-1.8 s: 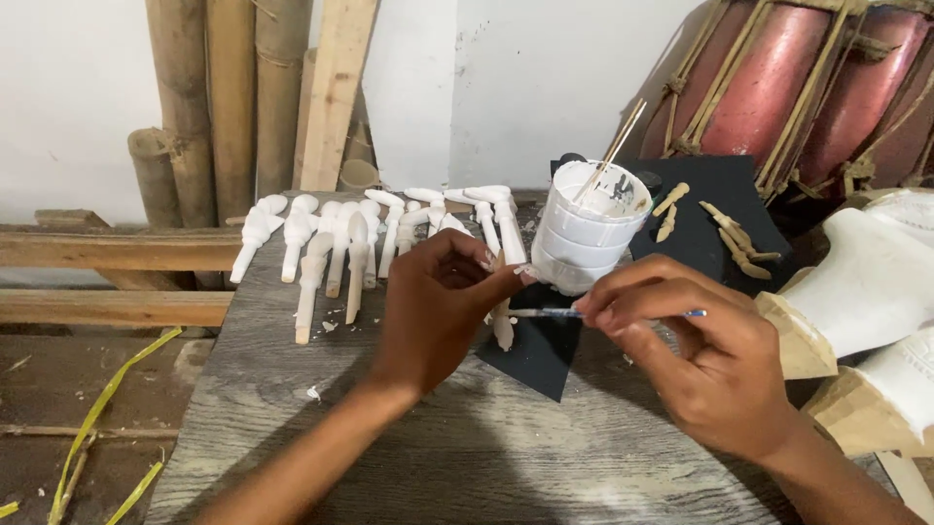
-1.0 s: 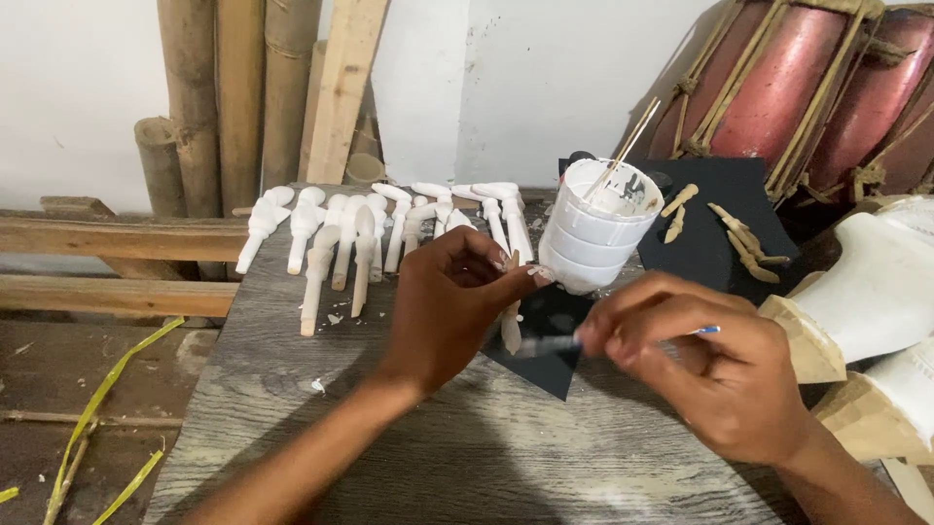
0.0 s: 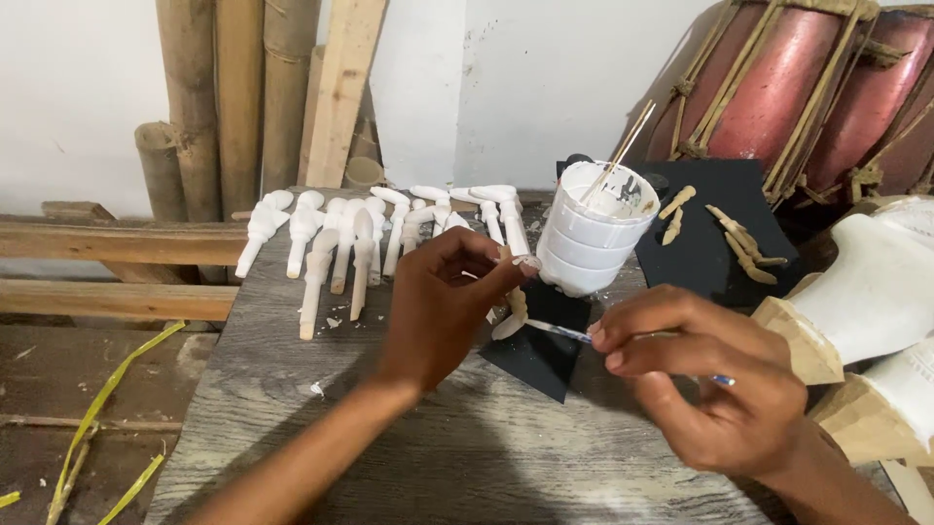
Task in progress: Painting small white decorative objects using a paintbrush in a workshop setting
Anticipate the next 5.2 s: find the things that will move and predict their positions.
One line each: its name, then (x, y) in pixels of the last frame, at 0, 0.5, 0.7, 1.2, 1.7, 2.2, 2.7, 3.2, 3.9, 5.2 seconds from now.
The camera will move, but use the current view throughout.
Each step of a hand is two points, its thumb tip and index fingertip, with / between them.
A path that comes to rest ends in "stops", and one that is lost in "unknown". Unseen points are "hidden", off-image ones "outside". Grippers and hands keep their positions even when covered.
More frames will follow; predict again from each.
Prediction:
blue-handled paintbrush: (613, 347) (764, 240) (720, 160) (616, 167) (602, 171) (598, 183) (654, 148) (744, 167) (669, 305) (664, 332)
left hand: (529, 270)/(512, 270) (528, 271)/(512, 270) (527, 263)/(513, 264) (534, 270)/(507, 251) (525, 265)/(510, 251) (527, 268)/(513, 257) (529, 265)/(520, 255) (515, 260)/(517, 253) (516, 257)/(523, 246) (512, 258)/(524, 240)
right hand: (631, 366)/(624, 363) (754, 232)/(748, 232) (698, 158)/(712, 142) (613, 188)/(625, 175) (590, 203)/(593, 186) (585, 208)/(589, 197) (650, 150)/(667, 115) (779, 148)/(808, 149) (687, 304)/(716, 298) (684, 328)/(711, 333)

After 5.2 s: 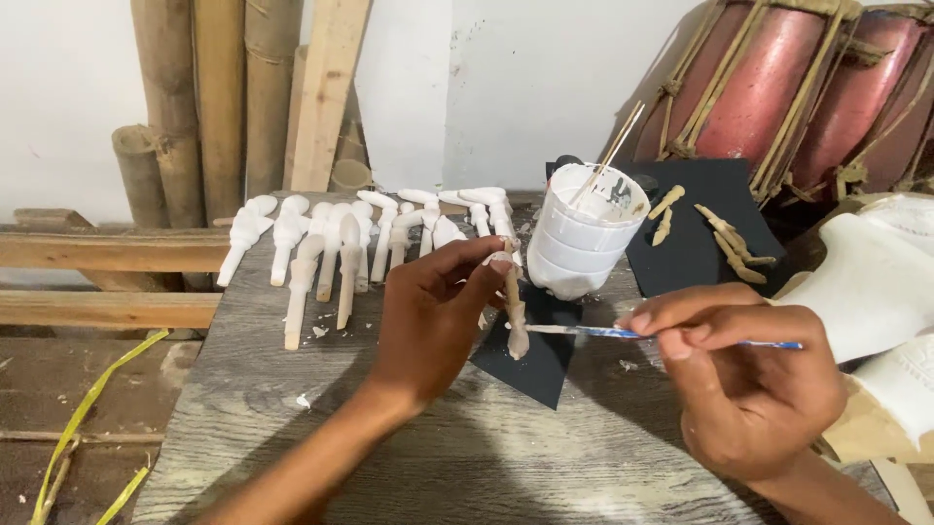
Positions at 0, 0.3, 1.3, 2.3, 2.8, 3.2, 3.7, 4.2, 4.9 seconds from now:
blue-handled paintbrush: (657, 337) (651, 343) (644, 337) (625, 357) (623, 368) stops
left hand: (501, 263)/(513, 244) (505, 257)/(525, 257) (504, 265)/(515, 250) (510, 271)/(520, 272) (509, 269)/(512, 262) (507, 270)/(511, 260) (509, 268)/(514, 266) (508, 270)/(510, 259) (509, 264)/(512, 268)
right hand: (677, 333)/(705, 338) (670, 345)/(692, 351) (660, 350)/(680, 351) (657, 393)/(662, 378) (651, 393)/(659, 382) (644, 395)/(654, 387) (646, 388)/(656, 383) (645, 400)/(652, 391) (638, 394)/(656, 395)

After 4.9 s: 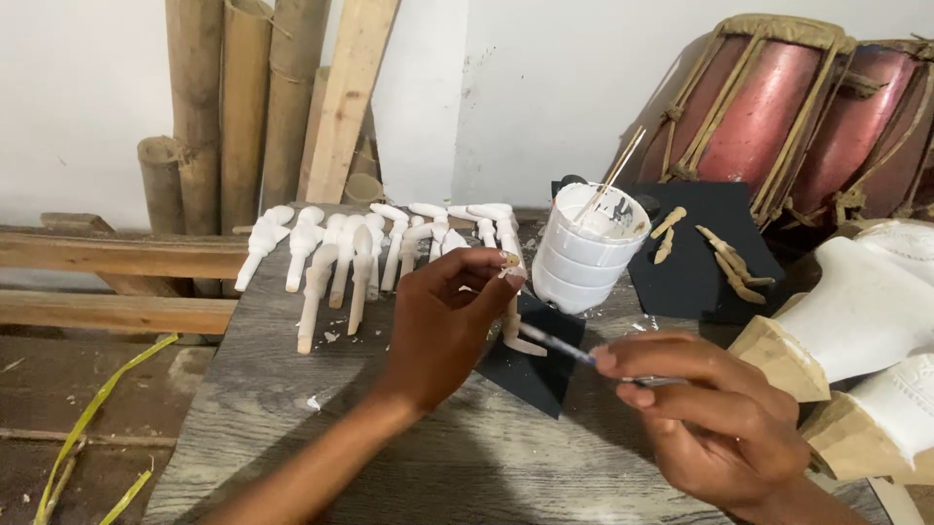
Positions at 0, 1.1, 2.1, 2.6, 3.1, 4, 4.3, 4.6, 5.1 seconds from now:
blue-handled paintbrush: (620, 372) (619, 379) (737, 255) (614, 188) (597, 202) (720, 181) (731, 185) (725, 205) (640, 298)
small carved wooden puppet arm: (511, 315) (512, 315) (504, 309) (504, 313) (508, 323) (524, 336) (519, 325) (530, 334) (530, 331)
left hand: (517, 275)/(519, 279) (519, 281)/(514, 274) (507, 268)/(500, 261) (503, 275)/(494, 261) (512, 291)/(503, 274) (533, 304)/(524, 290) (525, 292)/(519, 280) (538, 301)/(531, 291) (533, 293)/(526, 292)
right hand: (637, 397)/(653, 399) (641, 411)/(650, 406) (733, 243)/(751, 261) (610, 206)/(613, 195) (600, 225)/(591, 217) (755, 152)/(771, 146) (762, 164)/(783, 155) (757, 185)/(780, 176) (668, 280)/(679, 264)

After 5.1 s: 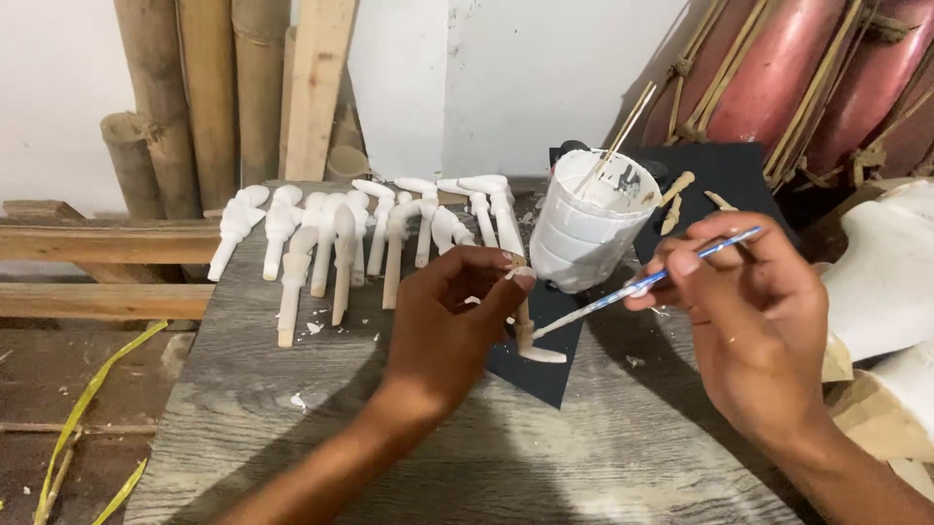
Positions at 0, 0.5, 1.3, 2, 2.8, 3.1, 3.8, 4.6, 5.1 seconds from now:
blue-handled paintbrush: (647, 281) (680, 327) (660, 342) (651, 355) (647, 382) (647, 379) (646, 381) (643, 377) (640, 385)
small carved wooden puppet arm: (524, 321) (516, 314) (517, 316) (508, 317) stops
left hand: (526, 279)/(519, 277) (521, 275)/(509, 269) (520, 275)/(509, 270) (519, 276)/(504, 272) stops
right hand: (680, 261)/(692, 243) (707, 315)/(746, 315) (673, 343)/(713, 345) (672, 361)/(705, 366) (673, 393)/(677, 405) (678, 394)/(677, 412) (670, 398)/(670, 402) (693, 414)/(672, 399) (674, 405)/(669, 397)

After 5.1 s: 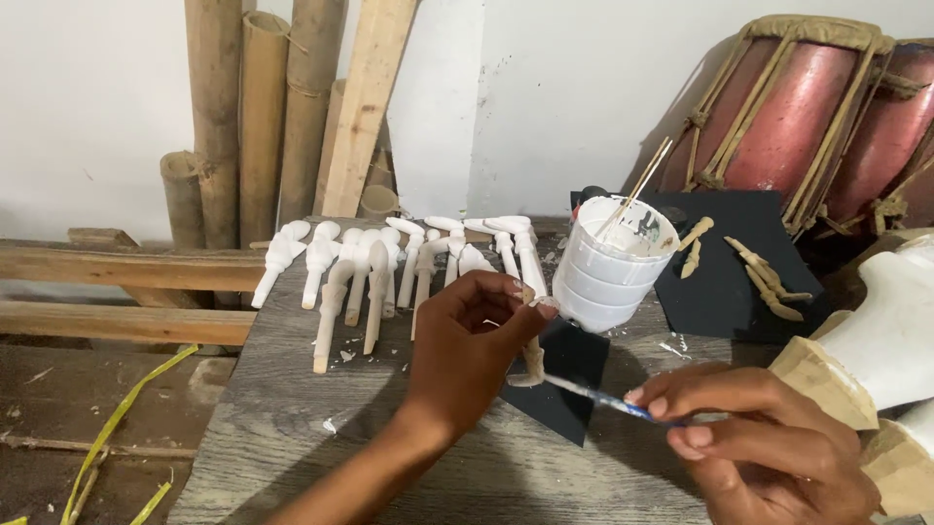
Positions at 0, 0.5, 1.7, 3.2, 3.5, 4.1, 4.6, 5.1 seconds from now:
blue-handled paintbrush: (664, 419) (665, 421) (664, 412) (667, 406) stops
small carved wooden puppet arm: (531, 346) (530, 343) (528, 347) (528, 345) (529, 335) (530, 330) stops
left hand: (550, 310)/(528, 302) (546, 306)/(526, 300) (550, 309)/(522, 303) (549, 306)/(522, 303) (541, 298)/(519, 297) (540, 299)/(519, 297) (538, 298)/(521, 294) (533, 292)/(521, 290)
right hand: (698, 439)/(692, 432) (683, 428)/(691, 427) (708, 446)/(692, 432) (697, 432)/(697, 429) (695, 430)/(689, 419) (696, 427)/(688, 410) (694, 423)/(686, 413) (679, 420)/(679, 420)

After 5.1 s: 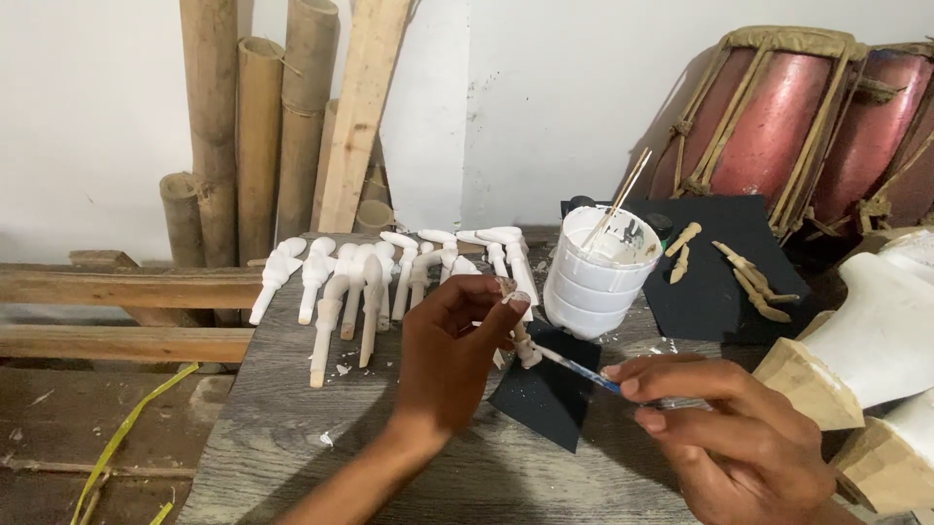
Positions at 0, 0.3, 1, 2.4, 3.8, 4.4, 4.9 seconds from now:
left hand: (520, 302)/(508, 299) (522, 303)/(510, 298) (519, 301)/(510, 298) (513, 302)/(513, 281) (518, 305)/(519, 283) (506, 297)/(514, 281) (500, 294)/(513, 281)
right hand: (657, 420)/(657, 420) (657, 426)/(660, 425) (653, 412)/(659, 419) (658, 421)/(645, 415) (663, 407)/(662, 405) (657, 404)/(658, 408) (662, 401)/(653, 400)

